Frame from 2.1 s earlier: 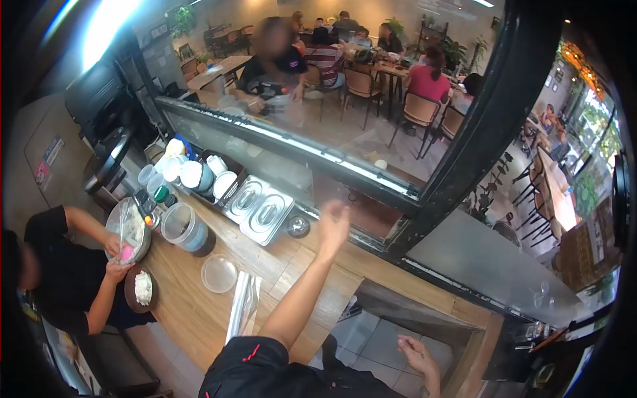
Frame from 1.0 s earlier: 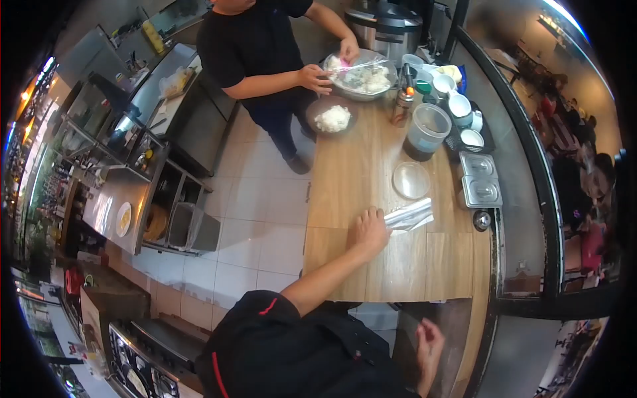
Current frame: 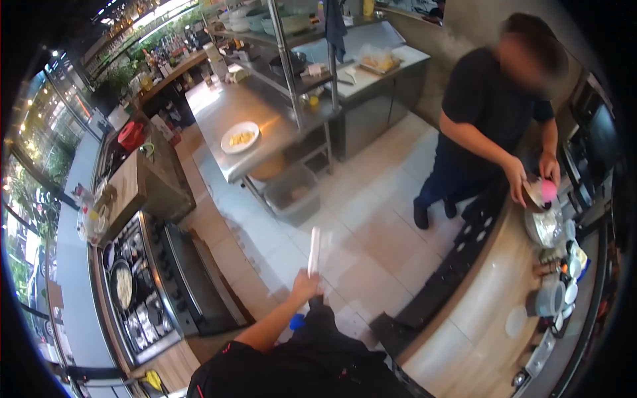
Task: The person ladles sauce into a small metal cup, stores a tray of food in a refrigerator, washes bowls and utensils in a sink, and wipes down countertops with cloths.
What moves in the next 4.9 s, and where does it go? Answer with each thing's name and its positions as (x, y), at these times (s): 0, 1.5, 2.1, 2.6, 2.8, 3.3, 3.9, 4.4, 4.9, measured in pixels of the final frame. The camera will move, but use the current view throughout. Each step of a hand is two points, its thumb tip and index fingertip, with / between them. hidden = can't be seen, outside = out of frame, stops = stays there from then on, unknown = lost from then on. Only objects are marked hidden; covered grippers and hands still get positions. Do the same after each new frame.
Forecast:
left hand: (316, 272)/(313, 274) (269, 103)/(269, 105) (347, 119)/(346, 124) (375, 37)/(370, 35) (372, 51)/(365, 48) (367, 47)/(367, 49) (374, 37)/(372, 37) (394, 53)/(389, 51) (396, 61)/(392, 61)
right hand: (512, 395)/(516, 395) (391, 130)/(394, 136) (411, 81)/(408, 85) (391, 46)/(392, 48) (388, 52)/(389, 53) (384, 48)/(379, 48) (406, 46)/(406, 47) (409, 71)/(400, 75) (437, 80)/(441, 90)

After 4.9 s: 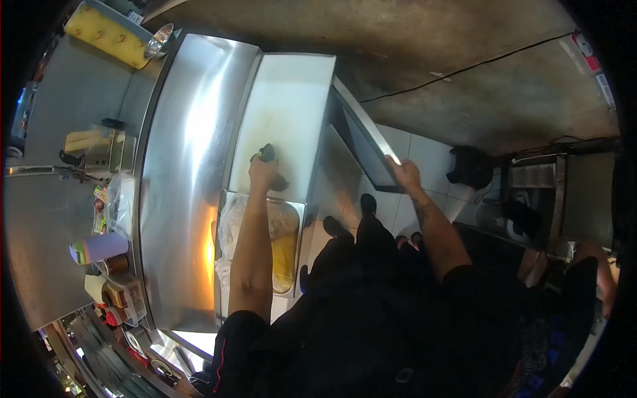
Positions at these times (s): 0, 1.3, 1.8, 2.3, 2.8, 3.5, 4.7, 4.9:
steel tray of bagged food: (267, 245) (267, 245) (267, 245) (271, 238) (299, 206) (362, 148) (307, 134) (307, 133)
gray and yellow cloth: (270, 167) (295, 134) (328, 190) (297, 282) (336, 281) (375, 207) (319, 156) (321, 150)
steel refrigerator door: (364, 139) (384, 105) (378, 105) stops
left hand: (274, 162)/(266, 157) (303, 133)/(295, 131) (315, 194)/(312, 194) (291, 290)/(284, 285) (319, 274)/(308, 275) (360, 199)/(354, 195) (311, 159)/(313, 157) (310, 157)/(309, 154)
right hand: (387, 157)/(399, 170) (439, 107)/(444, 102) (347, 140)/(345, 139) (285, 210)/(279, 210) (349, 171)/(342, 172) (406, 130)/(399, 120) (323, 108)/(321, 107) (327, 111)/(324, 111)

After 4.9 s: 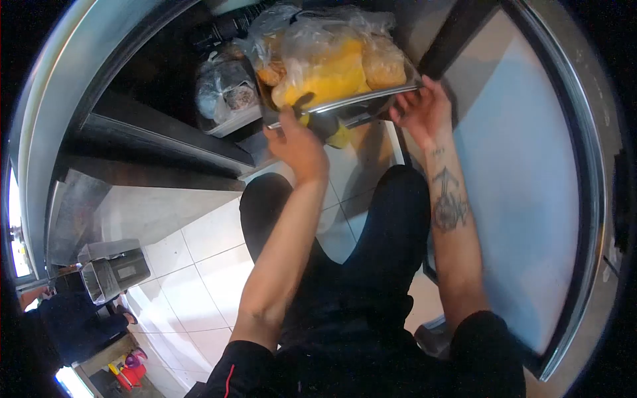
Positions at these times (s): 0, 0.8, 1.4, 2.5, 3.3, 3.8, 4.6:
steel tray of bagged food: (336, 68) (313, 51) stops
gray and yellow cloth: (326, 125) (276, 180) (261, 178) (258, 209) (83, 229) (81, 214) (81, 209)
steel refrigerator door: (149, 209) (149, 209) (149, 209) (149, 209) (149, 209) (149, 209) (119, 217)
knotted clear bag of food: (225, 90) (225, 90) (225, 90) (241, 57) (227, 98) stops
left hand: (284, 106)/(293, 103) (241, 144)/(255, 141) (223, 144)/(236, 141) (234, 181)/(238, 177) (65, 205)/(49, 213) (97, 175)/(52, 210) (103, 172)/(51, 221)
right hand: (418, 80)/(411, 79) (301, 106)/(303, 101) (220, 114)/(226, 86) (224, 41)/(233, 30) (287, 114)/(293, 117) (303, 106)/(300, 111) (175, 206)/(167, 169)

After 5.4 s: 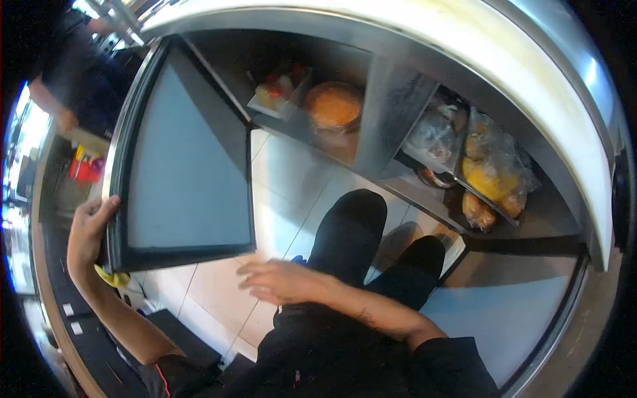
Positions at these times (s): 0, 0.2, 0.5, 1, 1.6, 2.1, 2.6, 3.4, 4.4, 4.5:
gray and yellow cloth: (112, 276) (94, 265) (102, 264) (117, 262) (227, 179) (130, 9) hidden (564, 83) (582, 98) (583, 97)
steel refrigerator door: (508, 313) (508, 313) (508, 313) (508, 313) (499, 330) (443, 293) hidden hidden hidden hidden
steel refrigerator door: (184, 159) (167, 168) (163, 173) (176, 158) (245, 122) hidden hidden hidden hidden hidden
left hand: (115, 197)/(118, 211) (97, 200)/(101, 216) (98, 203)/(101, 212) (112, 219)/(112, 227) (238, 79)/(242, 122) outside/(153, 0) unknown
right hand: (255, 295)/(244, 288) (311, 219)/(299, 214) (587, 139)/(592, 129) (560, 107)/(546, 102) unknown

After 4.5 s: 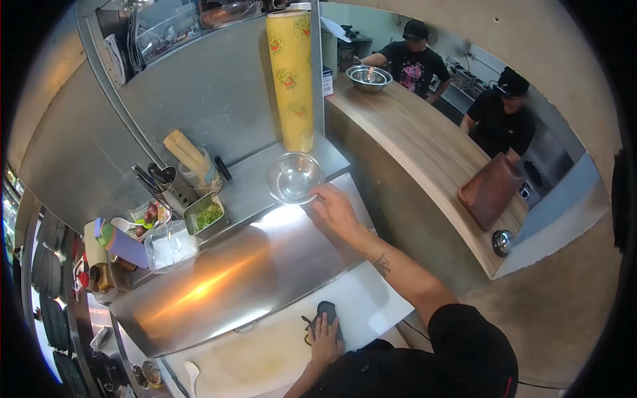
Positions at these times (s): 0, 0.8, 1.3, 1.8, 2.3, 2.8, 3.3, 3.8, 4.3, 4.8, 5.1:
gray and yellow cloth: (325, 320) (324, 321) (295, 331) (349, 290) (259, 357) (246, 377) (246, 377) (246, 377) (236, 353) (267, 357) (318, 367)
small steel bowl: (296, 178) (296, 168) (298, 175) (366, 207) (337, 258) (251, 361) (254, 356) (278, 350) (305, 340) (343, 335) (324, 350)
white rice paddle: (192, 375) (192, 375) (192, 375) (192, 375) (192, 375) (189, 369) (245, 365) (265, 351) (292, 340) (331, 339) (314, 363)
black-handled knife: (174, 377) (174, 377) (174, 377) (174, 377) (174, 377) (174, 377) (174, 377) (168, 384) (171, 389) (171, 389) hidden
left hand: (341, 339)/(337, 316) (341, 341)/(335, 318) (309, 341)/(295, 327) (359, 296)/(351, 284) (262, 365)/(259, 352) (199, 382)/(196, 382) (198, 375)/(189, 371) (179, 396)/(172, 396) (243, 362)/(239, 350) (281, 359)/(271, 352) (332, 367)/(313, 361)
right hand: (317, 201)/(315, 192) (310, 194)/(314, 184) (310, 200)/(314, 191) (379, 228)/(381, 222) (351, 283)/(352, 277) (271, 375)/(265, 371) (271, 375)/(265, 370) (292, 372)/(289, 367) (318, 364)/(317, 359) (361, 355)/(359, 351) (352, 369)/(347, 368)

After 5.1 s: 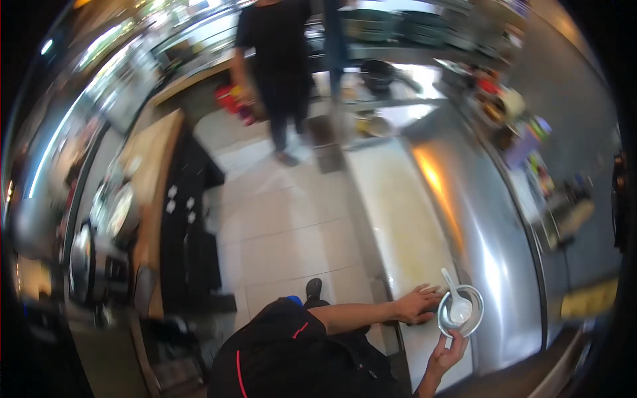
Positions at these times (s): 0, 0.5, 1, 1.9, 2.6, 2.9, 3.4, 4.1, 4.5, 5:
small steel bowl: (460, 310) (310, 219) (215, 168) (181, 96) (168, 100) (165, 108) (173, 97) (209, 61) stops
white rice paddle: (456, 302) (286, 213) (198, 161) (172, 96) (162, 102) (158, 109) (166, 96) (206, 61) stops
round clear plastic lid: hidden (134, 163) (134, 163) (134, 162) (115, 155) (110, 181) (105, 179) hidden hidden hidden
left hand: (430, 315)/(443, 299) (232, 252)/(234, 250) (181, 171)/(191, 175) (143, 155)/(141, 156) (113, 147)/(113, 150) (108, 174)/(106, 177) (108, 164)/(104, 173) (150, 93)/(148, 95) (178, 64)/(177, 64) (195, 53)/(195, 53)
right hand: (444, 333)/(450, 330) (290, 249)/(291, 241) (201, 167)/(199, 159) (176, 92)/(174, 90) (166, 94)/(164, 92) (162, 100)/(160, 98) (170, 89)/(169, 86) (205, 58)/(206, 58) (215, 50)/(217, 47) (221, 44)/(225, 43)

